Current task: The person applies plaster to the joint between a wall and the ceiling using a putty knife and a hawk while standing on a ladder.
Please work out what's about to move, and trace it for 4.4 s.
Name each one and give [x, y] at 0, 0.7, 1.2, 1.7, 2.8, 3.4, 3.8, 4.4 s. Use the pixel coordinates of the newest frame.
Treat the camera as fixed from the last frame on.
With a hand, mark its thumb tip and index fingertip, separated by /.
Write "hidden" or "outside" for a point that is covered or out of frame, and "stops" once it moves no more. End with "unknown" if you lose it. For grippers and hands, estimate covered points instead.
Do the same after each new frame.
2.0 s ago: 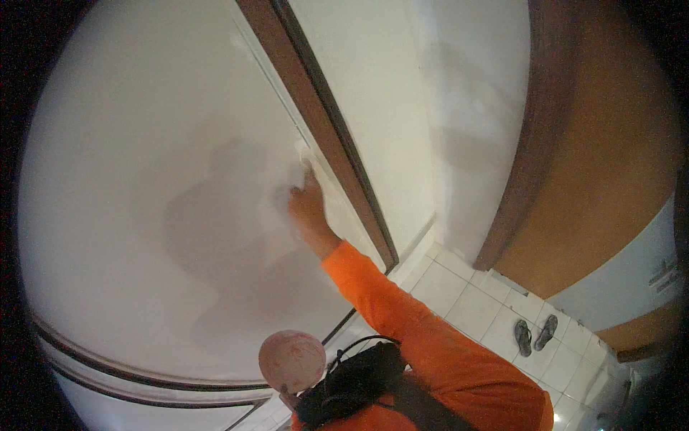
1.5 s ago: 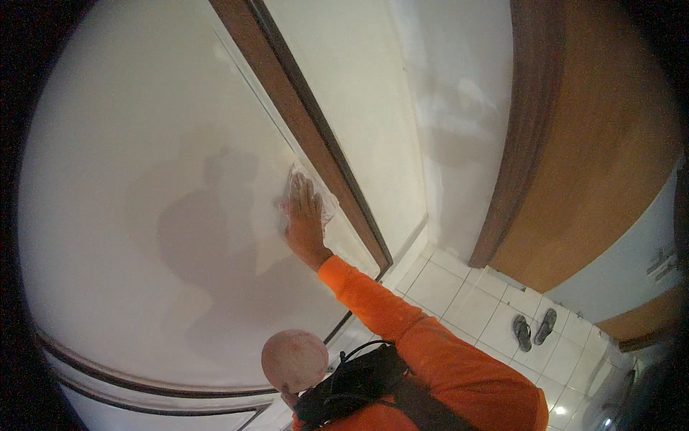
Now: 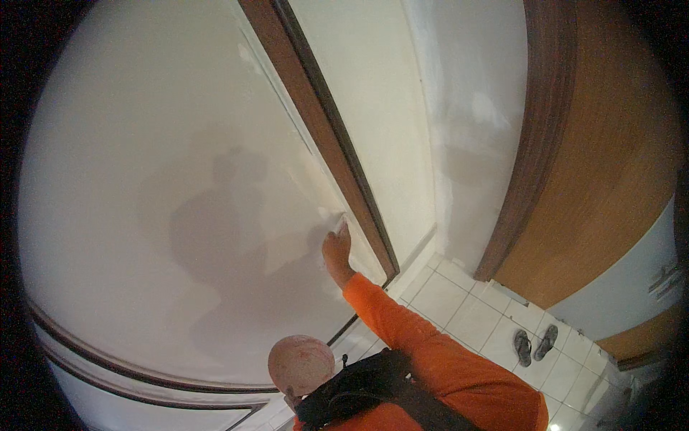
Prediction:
round pink plastic bowl: [300, 364] [301, 359] [300, 362] [308, 357] [307, 359] [310, 356] [303, 359] [330, 342]
wide pinkish plastic putty scraper: [338, 224] [290, 186] [315, 190] [325, 192] [298, 173] [319, 188] [230, 52] [330, 181]
left hand: [281, 386]/[290, 384] [285, 381]/[295, 379] [286, 381]/[297, 380] [290, 381]/[301, 380] [294, 372]/[305, 373] [294, 373]/[305, 372] [297, 375]/[307, 373] [322, 365]/[328, 361]
right hand: [323, 241]/[333, 221] [276, 199]/[283, 167] [307, 209]/[300, 191] [314, 192]/[312, 189] [290, 188]/[290, 160] [313, 178]/[311, 173] [241, 44]/[247, 38] [343, 179]/[337, 165]

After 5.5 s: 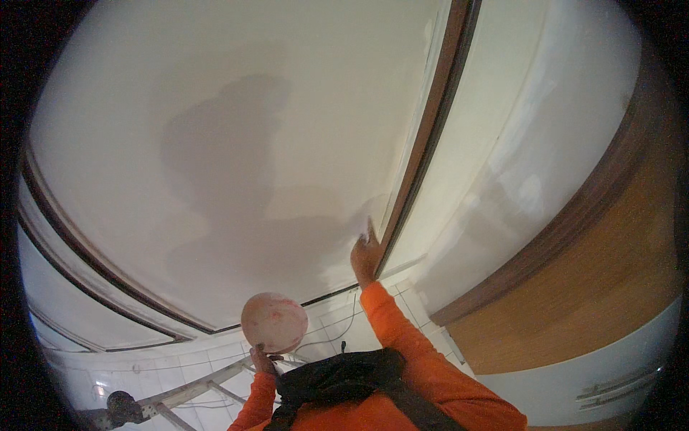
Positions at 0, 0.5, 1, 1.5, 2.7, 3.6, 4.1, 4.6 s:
round pink plastic bowl: [273, 322] [279, 295] [270, 335] [241, 375] outside outside outside outside
wide pinkish plastic putty scraper: [366, 232] [358, 276] [320, 293] [273, 330] [263, 401] [262, 412] outside outside
flat rectangular metal scraper: hidden hidden [311, 392] [314, 427] outside outside outside outside
left hand: [260, 341]/[264, 340] [270, 317]/[270, 314] [272, 366]/[267, 359] [265, 411]/[257, 396] outside outside outside outside
right hand: [366, 238]/[372, 225] [377, 265]/[369, 263] [324, 282]/[313, 273] [287, 321]/[273, 320] [263, 405]/[252, 393] [266, 422]/[249, 411] outside outside

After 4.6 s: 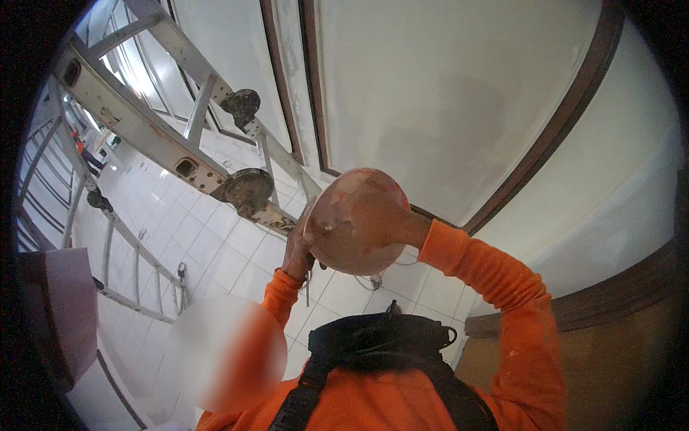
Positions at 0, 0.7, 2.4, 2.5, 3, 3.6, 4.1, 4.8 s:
round pink plastic bowl: [355, 221] [340, 225] [341, 199] [346, 218] [348, 202] [348, 205] [338, 205] [332, 211]
wide pinkish plastic putty scraper: [334, 224] [338, 197] [388, 203] [392, 209] [396, 209] [378, 195] [321, 208] [319, 210]
flat rectangular metal scraper: [308, 291] [296, 289] [304, 300] [284, 286] [322, 286] [322, 289] [308, 289] [295, 290]
left hand: [306, 235]/[315, 207] [301, 237]/[304, 210] [307, 234]/[315, 216] [287, 213]/[316, 216] [330, 226]/[321, 218] [330, 240]/[324, 224] [311, 238]/[309, 220] [290, 226]/[297, 211]
right hand: [348, 226]/[338, 217] [353, 209]/[344, 201] [412, 200]/[402, 195] [412, 203]/[405, 196] [408, 201]/[403, 197] [379, 180]/[385, 181] [329, 218]/[318, 204] [323, 215]/[319, 201]

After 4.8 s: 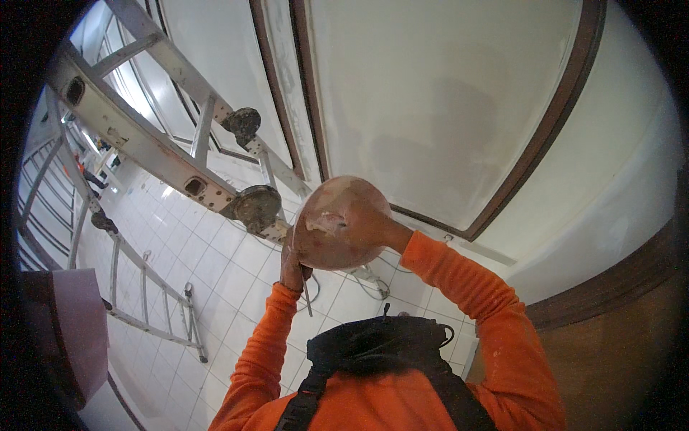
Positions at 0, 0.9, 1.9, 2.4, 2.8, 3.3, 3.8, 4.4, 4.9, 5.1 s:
round pink plastic bowl: [341, 222] [347, 231] [361, 226] [351, 209] [359, 203] [348, 194] [343, 193] [335, 175] [322, 183] [325, 180]
wide pinkish plastic putty scraper: [328, 221] [331, 236] [388, 192] [395, 224] [371, 178] [395, 219] [430, 206] [355, 206] [349, 193] [356, 180]
flat rectangular metal scraper: [308, 301] [305, 302] [316, 274] [307, 269] [325, 261] [309, 260] [309, 263] [341, 281] [328, 285] [327, 284]
left hand: [301, 238]/[307, 224] [294, 238]/[307, 224] [334, 211]/[326, 190] [306, 207]/[294, 185] [325, 200]/[314, 189] [296, 195]/[289, 187] [286, 197]/[288, 192] [317, 215]/[300, 206] [297, 230]/[289, 213] [296, 229]/[290, 209]
right hand: [333, 226]/[329, 213] [332, 253]/[326, 239] [359, 211]/[350, 199] [379, 214]/[372, 214] [373, 204]/[369, 195] [389, 204]/[384, 196] [435, 189]/[430, 178] [385, 197]/[378, 191] [366, 162]/[359, 165] [359, 154]/[352, 158]

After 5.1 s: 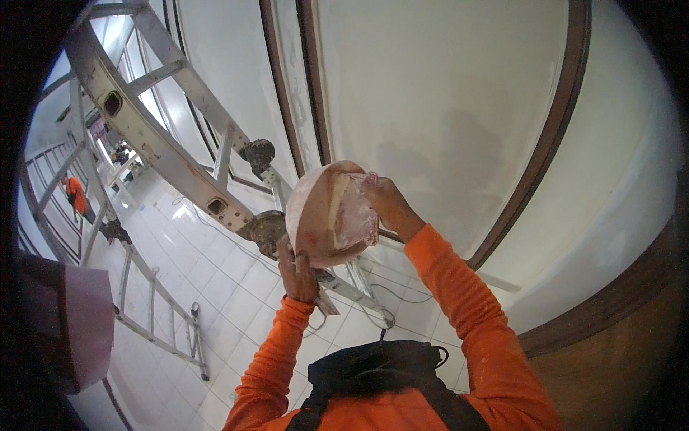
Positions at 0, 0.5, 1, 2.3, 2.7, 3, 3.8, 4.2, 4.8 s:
round pink plastic bowl: [327, 212] [322, 209] [342, 219] [349, 276] [334, 367] [282, 338] stops
wide pinkish plastic putty scraper: [353, 210] [368, 211] [396, 189] [433, 258] [457, 326] [446, 298] [376, 218] [329, 196] [332, 181]
flat rectangular metal scraper: [326, 304] [316, 300] [315, 298] [315, 339] [319, 391] [317, 365] [171, 344] [129, 324] [133, 361]
folding aluminium ladder: [228, 187] [228, 187] [228, 187] [228, 187] [228, 187] [228, 187] [248, 184] [260, 189] [271, 191]
left hand: [298, 253]/[294, 235] [282, 239]/[284, 233] [303, 230]/[300, 228] [300, 289]/[302, 283] [310, 359]/[301, 362] [322, 330]/[315, 331] [152, 324]/[151, 327] [168, 284]/[165, 286] [170, 321]/[168, 321]
right hand: [355, 187]/[350, 190] [379, 196]/[376, 189] [406, 203]/[396, 194] [432, 249]/[428, 238] [477, 308]/[462, 314] [460, 293]/[454, 293] [392, 230]/[383, 231] [318, 221]/[327, 208] [327, 198]/[338, 187]

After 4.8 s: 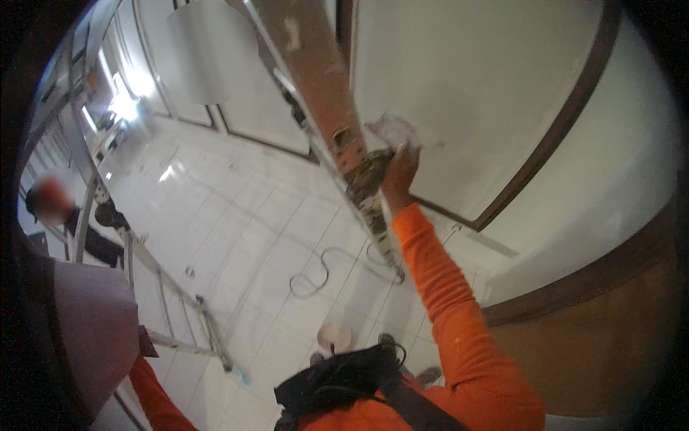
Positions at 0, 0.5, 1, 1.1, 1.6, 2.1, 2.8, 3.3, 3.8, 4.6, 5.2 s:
wide pinkish plastic putty scraper: [401, 133] [401, 110] [386, 109] [376, 107] [435, 136] [427, 98] outside outside outside outside outside
flat rectangular metal scraper: [146, 343] [153, 368] [147, 356] [147, 356] [371, 289] [440, 156] outside outside [231, 4] [225, 3] [220, 18]
folding aluminium ladder: [336, 135] [336, 119] [336, 130] [325, 131] [244, 163] stops
left hand: [187, 288]/[183, 287] [186, 348]/[183, 350] [181, 343]/[178, 344] [180, 345]/[177, 346] [361, 253]/[359, 256] [431, 110]/[428, 116] outside outside outside outside outside/[219, 3]
right hand: [396, 147]/[403, 138] [396, 119]/[388, 118] [386, 118]/[380, 117] [384, 119]/[378, 118] [449, 147]/[444, 148] [447, 108]/[439, 115] [321, 55]/[314, 53] [228, 26]/[227, 35] [229, 27]/[226, 35] [255, 86]/[237, 87] [245, 123]/[221, 123]

